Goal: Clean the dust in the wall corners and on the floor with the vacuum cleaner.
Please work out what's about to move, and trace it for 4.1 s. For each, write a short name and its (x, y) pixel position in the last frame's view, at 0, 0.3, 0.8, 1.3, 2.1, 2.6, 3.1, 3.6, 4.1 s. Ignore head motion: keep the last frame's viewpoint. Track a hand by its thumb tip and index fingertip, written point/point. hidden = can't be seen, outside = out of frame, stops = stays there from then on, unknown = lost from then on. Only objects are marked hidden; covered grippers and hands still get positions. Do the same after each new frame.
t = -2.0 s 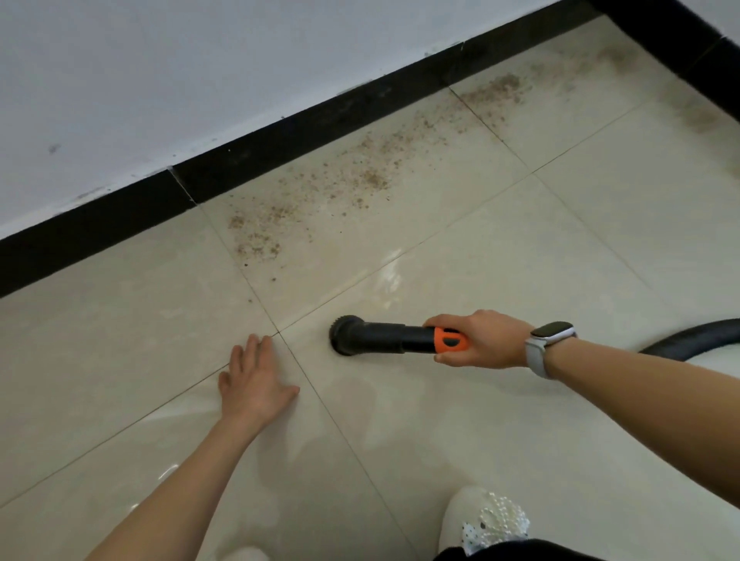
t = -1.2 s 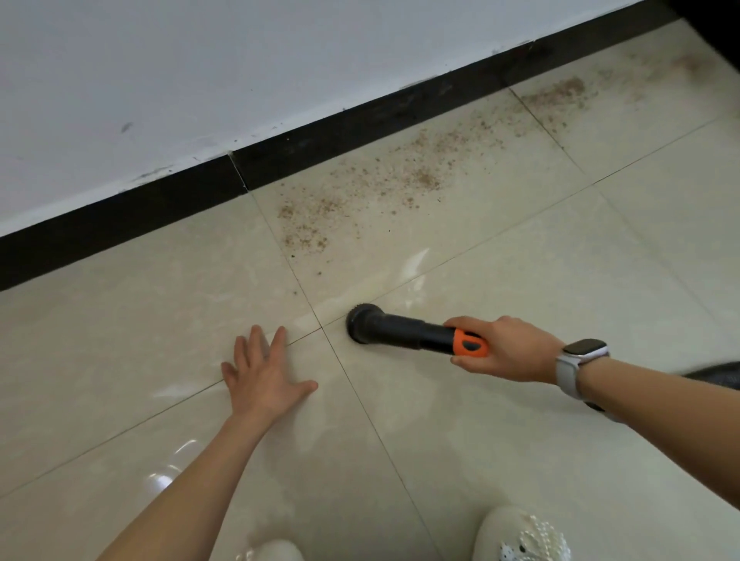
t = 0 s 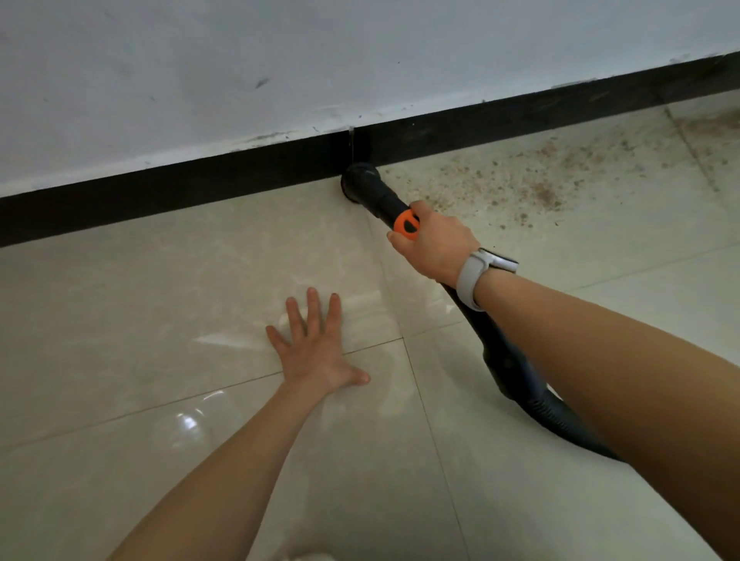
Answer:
black and orange vacuum hose wand with brush nozzle: (406, 224) (419, 234) (503, 337) (488, 296) (504, 300) (492, 266) (469, 238) (482, 212) (571, 200)
left hand: (368, 376)/(331, 291) (367, 375)/(330, 291) (347, 355)/(331, 309) (385, 286)/(372, 277) (462, 259)/(437, 269) (468, 240)/(437, 230) (445, 210)/(417, 196) (458, 189)/(435, 179) (554, 167)/(516, 162)
right hand: (391, 229)/(407, 213) (398, 239)/(412, 226) (478, 340)/(492, 303) (467, 301)/(480, 279) (558, 346)/(568, 330) (525, 307)/(550, 305) (487, 268)/(502, 259) (504, 236)/(523, 225) (588, 225)/(609, 220)

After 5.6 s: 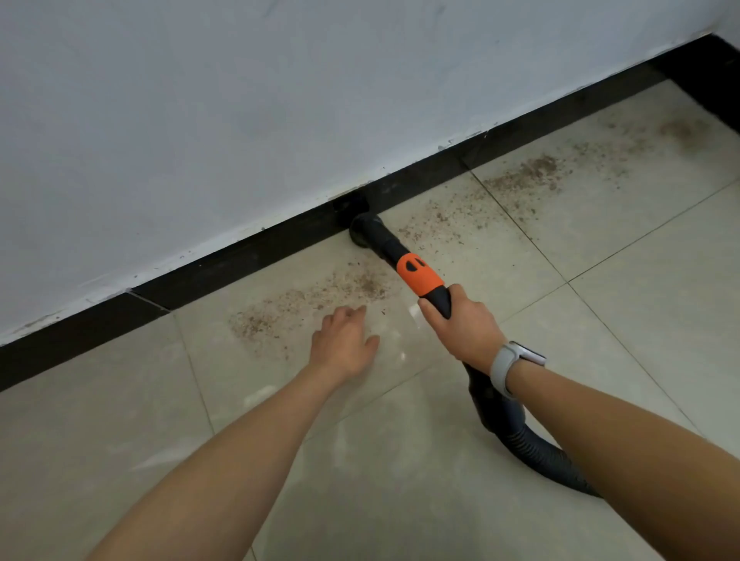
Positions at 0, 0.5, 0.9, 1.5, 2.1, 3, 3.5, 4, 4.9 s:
black and orange vacuum hose wand with brush nozzle: (420, 275) (478, 241) (447, 257) (335, 333) (301, 373) (313, 357) (282, 342) (329, 403) (318, 404)
left hand: (375, 330)/(361, 300) (385, 392)/(386, 340) (387, 391)/(386, 339) (293, 348)/(295, 339) (279, 345)/(273, 346) (287, 338)/(271, 344) (254, 325)/(244, 336) (293, 379)/(273, 391) (298, 380)/(299, 380)
right hand: (419, 301)/(443, 307) (472, 260)/(487, 276) (441, 282)/(458, 292) (343, 367)/(368, 356) (365, 459)/(384, 434) (360, 444)/(377, 426) (325, 418)/(341, 400) (378, 493)/(388, 476) (360, 480)/(381, 453)

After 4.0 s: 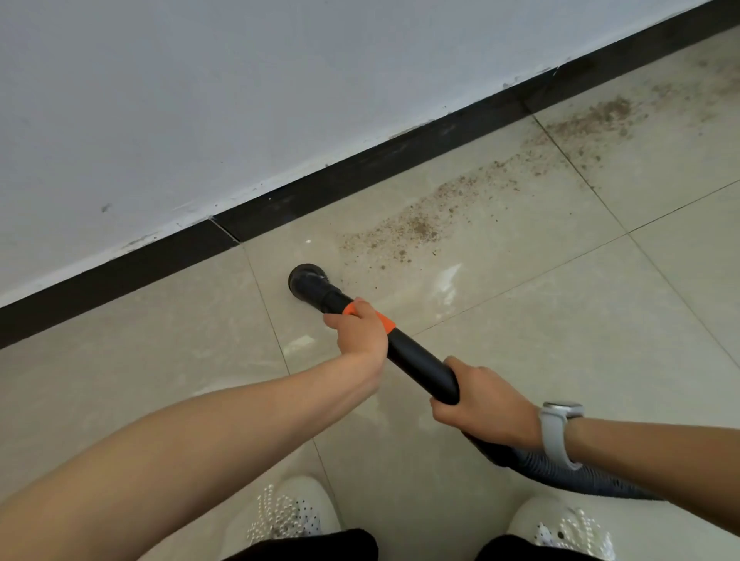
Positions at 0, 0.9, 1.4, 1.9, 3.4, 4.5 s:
black and orange vacuum hose wand with brush nozzle: (385, 324) (375, 324) (377, 334) (420, 326) (487, 318) (453, 290)
left hand: (353, 301)/(333, 313) (359, 301)/(358, 303) (356, 311)/(363, 321) (401, 301)/(398, 308) (473, 288)/(460, 303) (435, 262)/(434, 276)
right hand: (427, 400)/(437, 386) (411, 388)/(430, 371) (416, 394)/(426, 371) (449, 387)/(470, 373) (504, 386)/(524, 385) (470, 356)/(492, 352)

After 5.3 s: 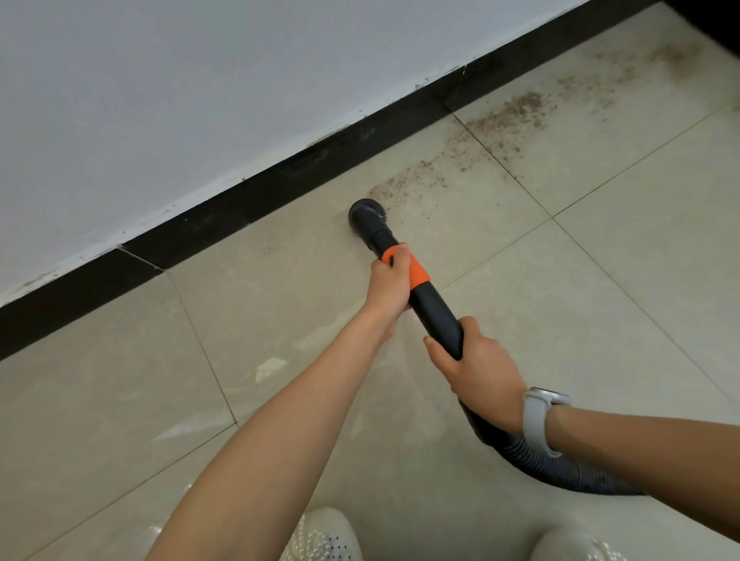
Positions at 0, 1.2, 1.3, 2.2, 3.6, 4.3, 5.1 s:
black and orange vacuum hose wand with brush nozzle: (416, 273) (317, 258) (330, 247) (388, 286) (402, 276) (465, 294) (462, 309)
left hand: (402, 246)/(403, 261) (302, 238)/(311, 252) (318, 225)/(326, 241) (368, 261)/(371, 276) (387, 250)/(387, 263) (450, 268)/(439, 281) (452, 294)/(449, 301)
right hand: (422, 337)/(447, 339) (340, 311)/(365, 305) (346, 304)/(373, 301) (407, 346)/(430, 341) (424, 330)/(450, 328) (493, 351)/(510, 350) (476, 327)/(473, 282)

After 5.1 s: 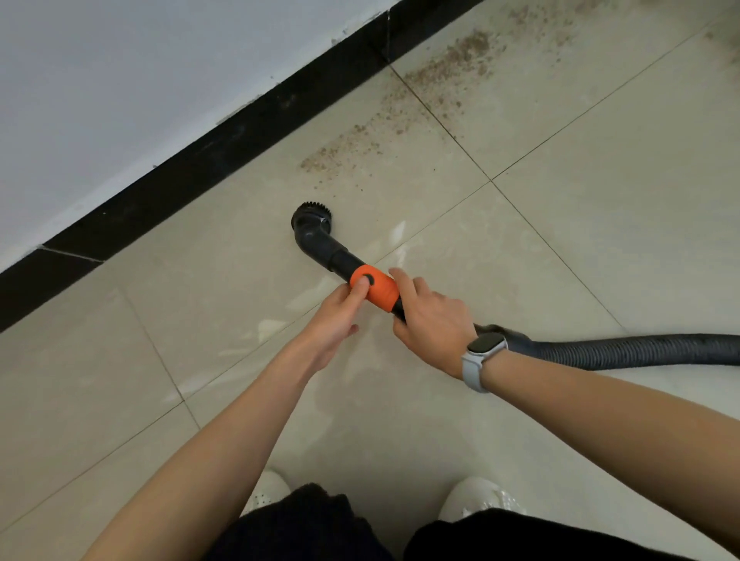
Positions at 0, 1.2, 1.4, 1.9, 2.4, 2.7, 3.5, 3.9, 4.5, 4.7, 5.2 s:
black and orange vacuum hose wand with brush nozzle: (379, 289) (372, 367) (389, 336) (363, 369) (327, 415) (329, 429) (398, 359) (333, 384) (329, 384) (303, 372) (276, 306)
left hand: (366, 276)/(372, 279) (238, 383)/(213, 350) (209, 412)/(192, 376) (195, 422)/(190, 392) (180, 427)/(178, 395) (192, 417)/(184, 386) (264, 388)/(241, 345) (209, 395)/(198, 367) (208, 396)/(201, 369) (209, 398)/(199, 368) (197, 398)/(182, 370)
right hand: (391, 307)/(390, 261) (372, 389)/(378, 343) (379, 360)/(390, 324) (359, 393)/(362, 344) (330, 434)/(319, 385) (334, 448)/(321, 399) (393, 383)/(397, 347) (337, 407)/(332, 362) (331, 402)/(325, 357) (306, 387)/(301, 343) (273, 328)/(284, 288)

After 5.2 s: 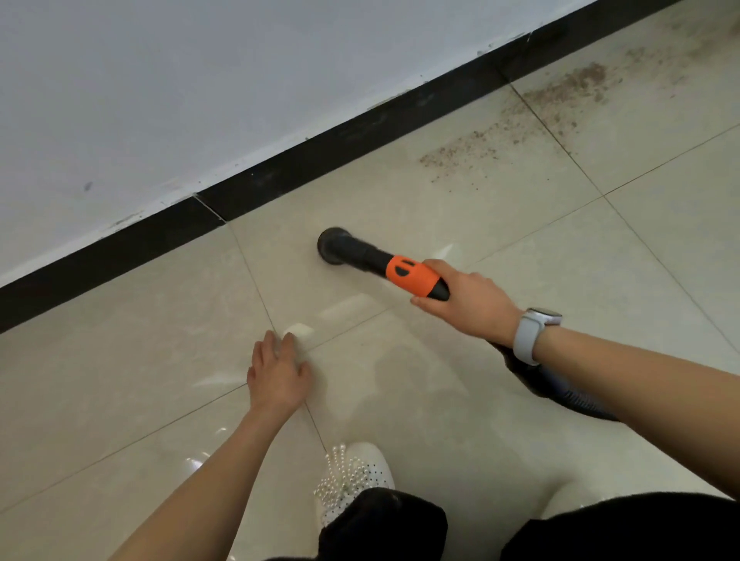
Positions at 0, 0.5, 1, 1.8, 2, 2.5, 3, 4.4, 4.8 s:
black and orange vacuum hose wand with brush nozzle: (412, 275) (399, 211) (461, 192) (533, 162) (552, 154) (587, 126) (575, 122) (642, 193) (629, 191)
left hand: (302, 360)/(288, 333) (379, 186)/(375, 186) (439, 168)/(429, 182) (508, 147)/(496, 166) (524, 138)/(509, 157) (564, 105)/(546, 126) (550, 105)/(541, 119) (624, 167)/(607, 179) (619, 166)/(611, 177)
right hand: (410, 294)/(418, 261) (393, 235)/(423, 220) (489, 238)/(503, 232) (569, 195)/(579, 195) (586, 185)/(595, 187) (602, 161)/(621, 164) (591, 159)/(613, 158) (665, 233)/(683, 238) (649, 225)/(657, 230)

